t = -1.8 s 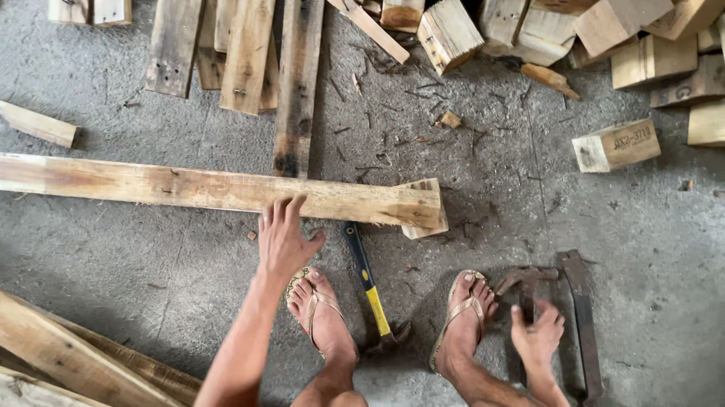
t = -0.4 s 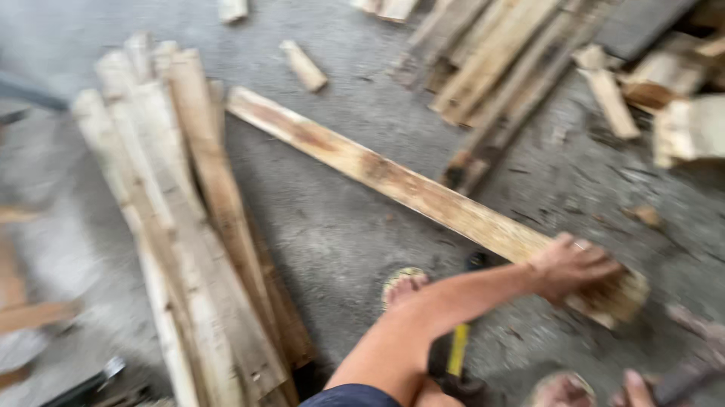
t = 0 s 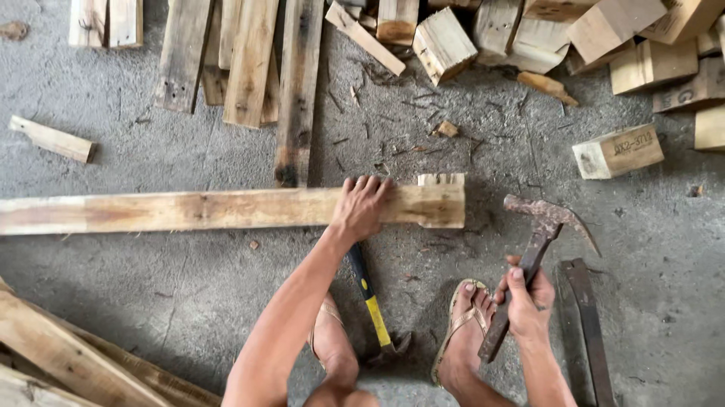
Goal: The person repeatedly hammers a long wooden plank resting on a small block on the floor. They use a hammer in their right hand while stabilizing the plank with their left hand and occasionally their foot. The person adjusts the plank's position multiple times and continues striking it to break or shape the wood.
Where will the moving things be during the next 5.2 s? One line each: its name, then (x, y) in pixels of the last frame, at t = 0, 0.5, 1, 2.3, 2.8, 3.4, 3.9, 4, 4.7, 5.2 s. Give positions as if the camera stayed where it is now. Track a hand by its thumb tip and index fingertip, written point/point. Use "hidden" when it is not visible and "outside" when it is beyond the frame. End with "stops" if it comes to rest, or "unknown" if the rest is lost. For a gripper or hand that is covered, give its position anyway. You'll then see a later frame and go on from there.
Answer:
rusty claw hammer: (528, 266) (500, 257) (473, 244) (518, 234) (474, 184) (474, 173) (482, 183) (481, 188) (502, 239) (510, 283)
left hand: (377, 220)/(389, 168) (363, 224)/(370, 175) (366, 224)/(375, 174) (381, 214)/(383, 168) (384, 209)/(388, 166) (381, 214)/(389, 164) (386, 213)/(391, 165) (386, 212)/(391, 165) (390, 192)/(396, 164) (389, 202)/(395, 163)
right hand: (516, 268)/(512, 261) (488, 264)/(487, 248) (463, 254)/(470, 254) (502, 223)/(497, 208) (465, 196)/(467, 184) (465, 188)/(471, 177) (474, 197)/(473, 178) (474, 199)/(478, 183) (469, 228)/(479, 234) (482, 279)/(489, 281)

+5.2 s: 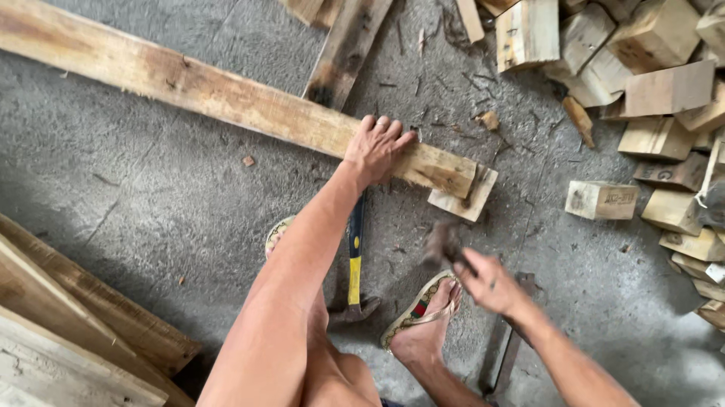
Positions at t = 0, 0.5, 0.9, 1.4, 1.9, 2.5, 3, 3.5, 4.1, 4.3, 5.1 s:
long wooden plank: (227, 96) (222, 93) (229, 98) (230, 100) (232, 96) (232, 97) (231, 95) (239, 103) (247, 106) stops
rusty claw hammer: (476, 277) (500, 224) (470, 235) (433, 233) (430, 238) (489, 262) (501, 231) (491, 253) (490, 248) (491, 247) (472, 240)
left hand: (391, 164)/(415, 128) (390, 162)/(413, 127) (394, 145)/(415, 126) (383, 163)/(407, 132) (379, 157)/(410, 127) (386, 152)/(412, 127) (394, 162)/(415, 129) (393, 154)/(422, 129) (387, 158)/(419, 131) (384, 165)/(417, 133) (393, 162)/(422, 129)
right hand: (454, 266)/(456, 270) (476, 194)/(473, 212) (445, 219)/(454, 225) (416, 225)/(433, 224) (415, 235)/(428, 226) (472, 254)/(459, 236) (482, 236)/(471, 214) (468, 257)/(472, 234) (488, 235)/(489, 231) (489, 229)/(501, 224) (474, 225)/(481, 223)

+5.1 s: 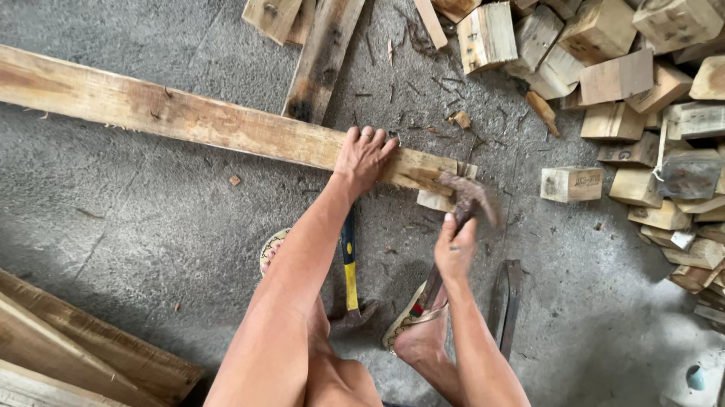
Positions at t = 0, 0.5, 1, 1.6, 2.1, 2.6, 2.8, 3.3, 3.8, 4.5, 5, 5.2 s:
rusty claw hammer: (455, 234) (473, 239) (497, 242) (459, 231) (462, 233) (472, 229) (468, 242) (482, 217) (505, 215) (500, 189) (492, 199) (477, 202)
right hand: (456, 219)/(463, 217) (469, 223)/(468, 221) (492, 229)/(495, 227) (449, 219)/(452, 223) (451, 214)/(460, 220) (456, 221)/(467, 220) (463, 224)/(462, 231) (478, 198)/(475, 202) (506, 190)/(502, 195) (480, 167)/(485, 155) (461, 181)/(464, 162) (460, 189)/(472, 171)

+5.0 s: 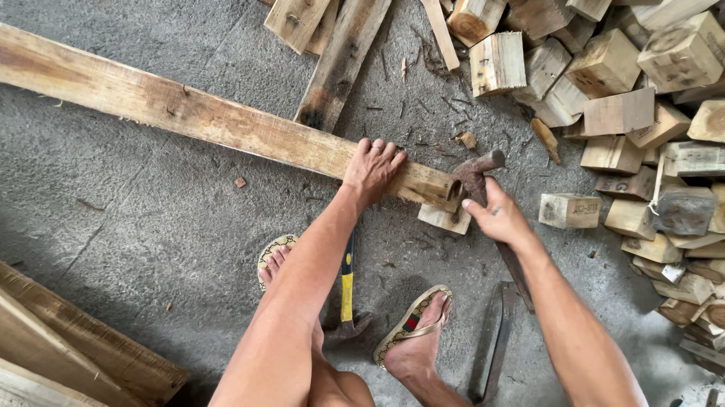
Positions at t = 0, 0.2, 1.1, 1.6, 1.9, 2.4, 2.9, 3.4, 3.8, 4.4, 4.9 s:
rusty claw hammer: (493, 220) (478, 223) (434, 251) (486, 272) (525, 271) (487, 252) (473, 235) (491, 231) (493, 240) (446, 284) (402, 309)
left hand: (376, 182)/(404, 147) (377, 182)/(403, 149) (381, 191)/(400, 136) (348, 185)/(370, 147) (344, 186)/(367, 148) (351, 178)/(365, 146) (350, 182)/(369, 146) (350, 189)/(369, 146) (351, 188)/(371, 143) (346, 184)/(368, 144) (356, 168)/(384, 145)
right hand: (464, 200)/(468, 182) (463, 208)/(475, 192) (409, 234)/(428, 204) (479, 235)/(478, 239) (497, 268)/(501, 267) (466, 244)/(469, 218) (465, 228)/(463, 206) (476, 230)/(486, 214) (479, 225)/(489, 205) (466, 255)/(457, 254) (400, 280)/(404, 282)

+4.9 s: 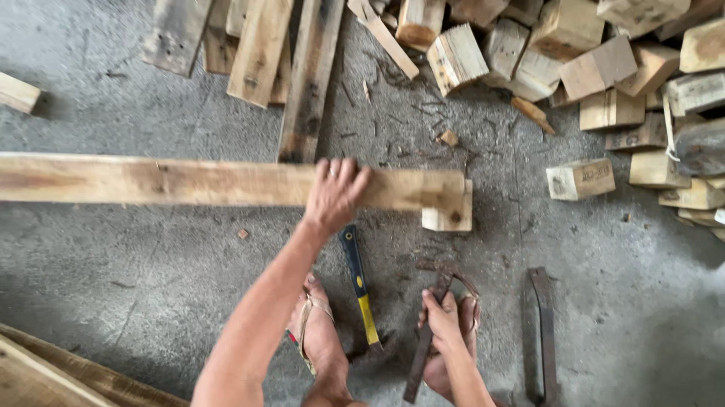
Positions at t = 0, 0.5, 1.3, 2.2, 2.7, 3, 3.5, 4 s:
long wooden plank: (227, 183) (230, 170) (248, 159) (246, 155) (240, 152) (235, 152) (220, 146) (250, 160)
rusty claw hammer: (433, 317) (439, 320) (442, 314) (505, 218) (489, 203) (509, 215) (504, 207) (525, 207)
left hand: (350, 192)/(368, 164) (364, 191)/(383, 153) (386, 197)/(367, 183) (359, 211)/(370, 158) (359, 212)/(367, 160) (360, 210)/(366, 160) (359, 209)/(362, 161) (376, 220)/(378, 174)
right hand: (423, 288)/(428, 289) (429, 288)/(431, 289) (429, 284)/(434, 285) (509, 225)/(490, 200) (492, 206)/(473, 191) (509, 219)/(487, 202) (662, 228)/(568, 220) (632, 210)/(590, 228)

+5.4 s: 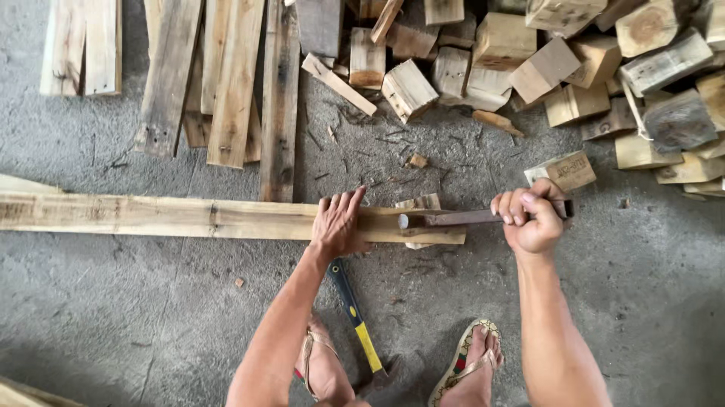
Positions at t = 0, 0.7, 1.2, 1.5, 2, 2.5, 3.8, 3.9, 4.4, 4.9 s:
long wooden plank: (229, 219) (246, 220) (235, 218) (219, 218) (214, 218) (219, 219) (209, 203) (208, 199) (215, 246) (217, 258)
rusty claw hammer: (476, 216) (493, 223) (471, 224) (403, 222) (341, 250) (358, 275) (435, 340) (429, 348) (421, 360) (458, 332)
left hand: (367, 251)/(361, 180) (435, 255)/(429, 188) (420, 253)/(411, 185) (418, 245)/(402, 178) (358, 222)/(347, 181) (390, 214)/(389, 207) (319, 215)/(312, 198) (324, 209)/(312, 179) (318, 186)/(309, 209) (336, 224)/(310, 204)
right hand: (532, 199)/(537, 212) (664, 193)/(605, 180) (534, 173)/(485, 195) (549, 197)/(487, 188) (273, 304)/(274, 293) (330, 347)/(336, 345) (483, 348)/(452, 338) (463, 359)/(445, 347) (413, 371)/(416, 371) (454, 326)/(450, 327)

